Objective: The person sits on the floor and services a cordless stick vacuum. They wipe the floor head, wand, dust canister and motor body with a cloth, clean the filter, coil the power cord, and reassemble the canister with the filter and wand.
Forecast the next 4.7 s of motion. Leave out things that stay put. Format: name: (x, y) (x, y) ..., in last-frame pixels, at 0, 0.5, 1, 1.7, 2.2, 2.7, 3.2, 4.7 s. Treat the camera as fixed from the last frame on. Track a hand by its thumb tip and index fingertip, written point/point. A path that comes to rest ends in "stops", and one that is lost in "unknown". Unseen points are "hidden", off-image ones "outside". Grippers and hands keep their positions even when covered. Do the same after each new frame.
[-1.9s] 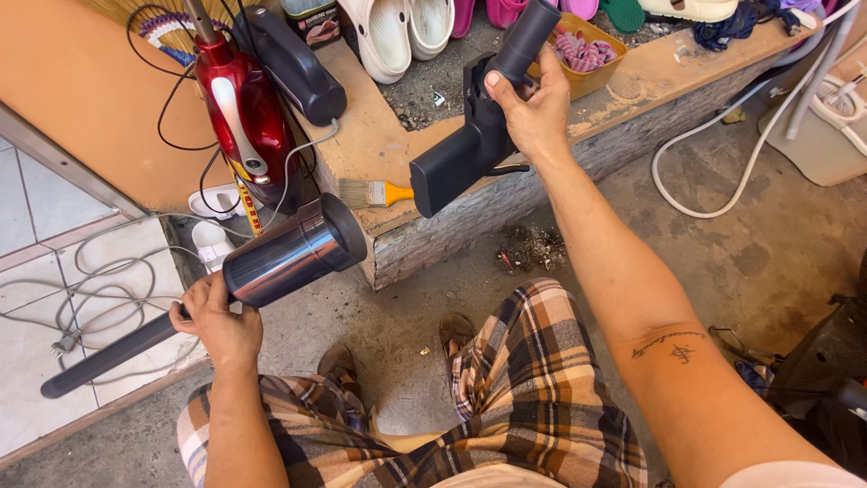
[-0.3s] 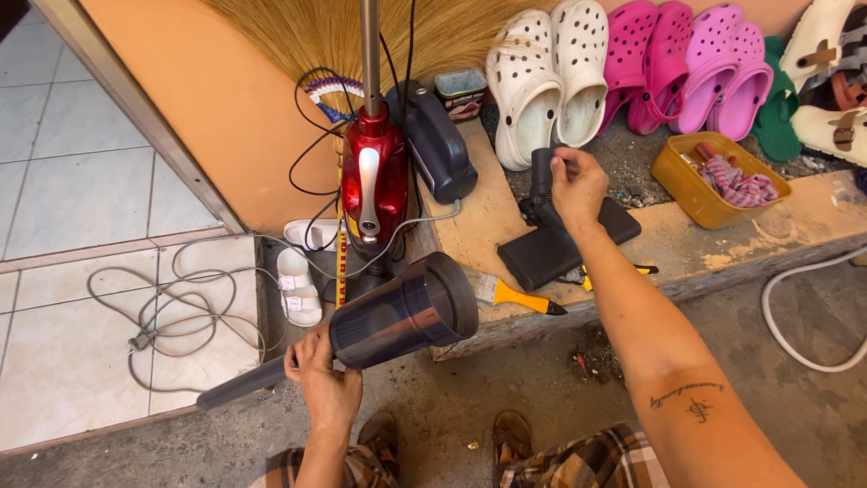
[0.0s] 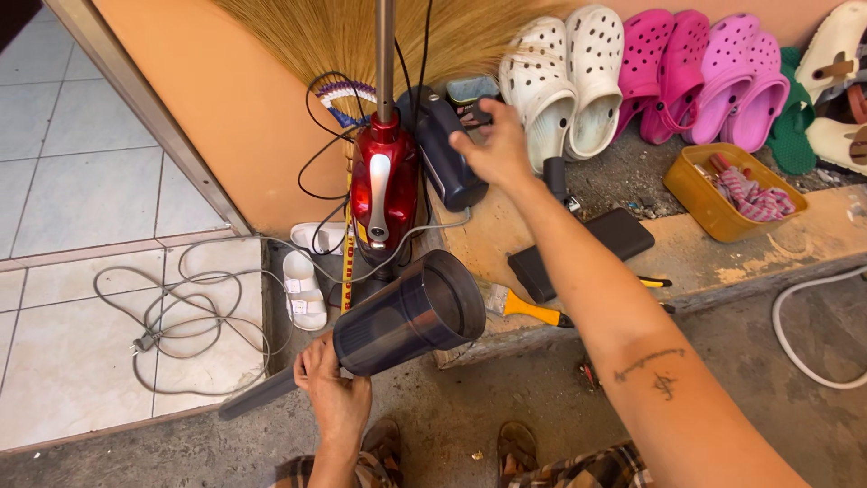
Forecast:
dark dust canister with wand: (390, 325) (379, 321) (283, 348) outside outside outside outside outside
dark blue vacuum motor body: (442, 149) (463, 151) (593, 231) outside outside stops
round dark foam filter pad: hidden hidden (755, 189) outside outside outside outside hidden
left hand: (364, 363)/(350, 331) (355, 359)/(337, 327) (300, 367)/(272, 356) (330, 465)/(341, 431) outside/(399, 475) outside/(376, 477) outside/(377, 477) outside/(384, 460)
right hand: (462, 137)/(487, 106) (479, 133)/(504, 96) (681, 275)/(763, 192) outside outside outside outside outside

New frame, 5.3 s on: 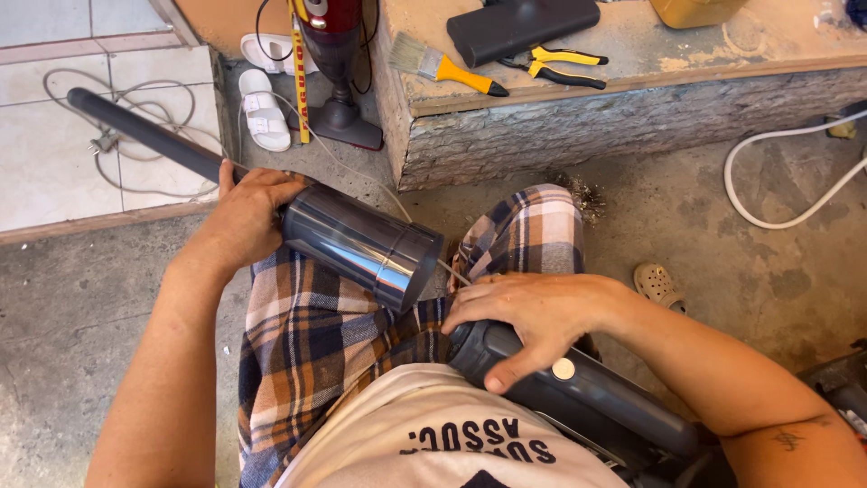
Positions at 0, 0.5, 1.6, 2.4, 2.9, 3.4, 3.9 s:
dark dust canister with wand: (343, 237) (343, 238) (524, 313) (615, 372) stops
dark blue vacuum motor body: (566, 400) (555, 362) (537, 136) (524, 192) (521, 208) (513, 199) (525, 162)
round dark foam filter pad: hidden hidden (530, 76) (498, 156) (495, 165) (492, 173) (523, 111)
left hand: (273, 234)/(308, 191) (280, 237)/(308, 192) (453, 323)/(456, 297) (536, 243)/(552, 160) (539, 262)/(544, 155) (558, 244)/(490, 98) (432, 345)/(432, 340)
right hand: (497, 387)/(451, 322) (573, 381)/(572, 320) (582, 179)/(613, 154) (565, 233)/(591, 205) (559, 242)/(580, 212) (560, 238)/(570, 213) (569, 202)/(578, 198)

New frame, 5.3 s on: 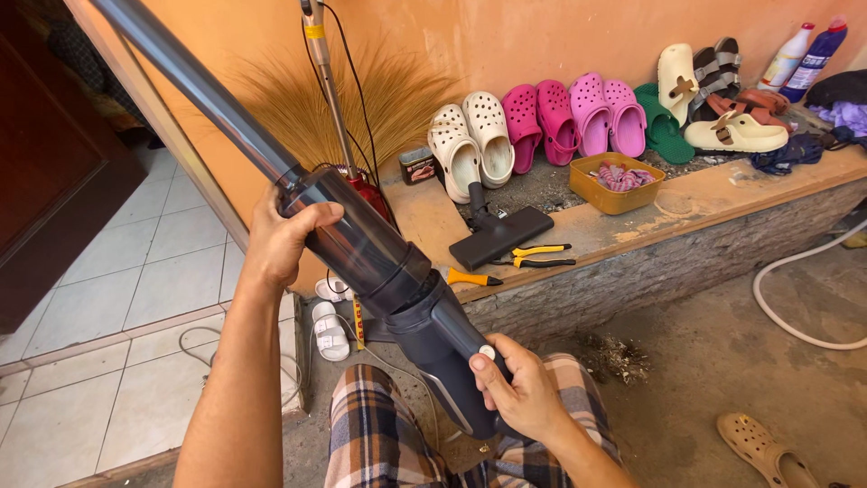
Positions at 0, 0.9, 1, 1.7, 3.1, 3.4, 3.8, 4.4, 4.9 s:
dark dust canister with wand: (349, 236) (336, 316) (311, 328) (290, 329) (344, 284) (349, 285) (346, 286) (358, 219) (325, 302)
dark blue vacuum motor body: (447, 355) (448, 397) (448, 394) (439, 390) (451, 413) stops
white pleated cone filter: hidden hidden (362, 337) (308, 332) (368, 291) hidden hidden hidden (456, 296)
left hand: (333, 209)/(316, 180) (315, 288)/(326, 280) (287, 310)/(311, 299) (263, 319)/(296, 305) (324, 275)/(354, 263) (327, 275)/(353, 265) (324, 276)/(346, 270) (385, 202)/(329, 157) (321, 290)/(296, 279)
right hand: (475, 357)/(475, 365) (447, 378)/(464, 395) (447, 373)/(463, 388) (462, 391)/(466, 399) (377, 314)/(372, 271) (379, 299)/(381, 277) (396, 292)/(396, 285) (437, 249)/(397, 253) (449, 297)/(451, 270)

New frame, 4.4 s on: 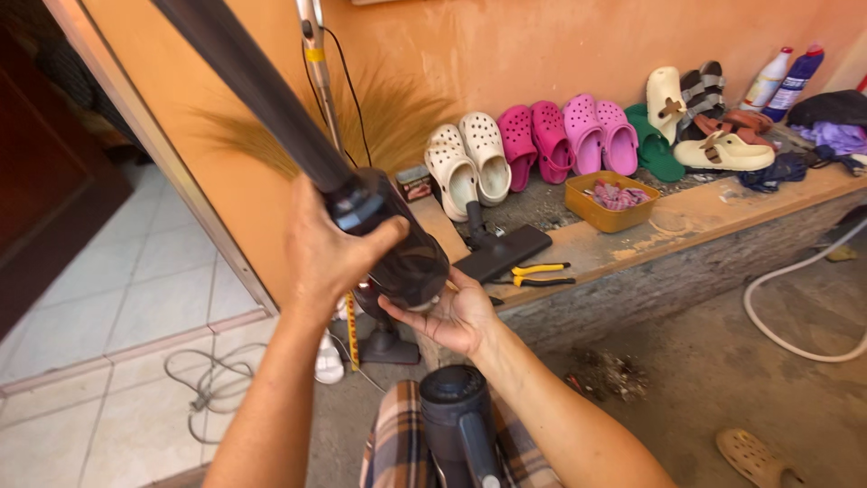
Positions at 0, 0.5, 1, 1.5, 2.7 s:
dark dust canister with wand: (387, 239) (328, 331) (346, 334) (355, 332) (360, 329)
white pleated cone filter: hidden (462, 310) (448, 339) (449, 340) (446, 331)
left hand: (398, 217)/(341, 170) (323, 305)/(296, 293) (345, 314)/(318, 301) (352, 309)/(328, 298) (355, 305)/(332, 293)
right hand: (442, 262)/(401, 266) (456, 311)/(457, 283) (446, 349)/(445, 301) (449, 348)/(443, 317) (443, 328)/(439, 302)

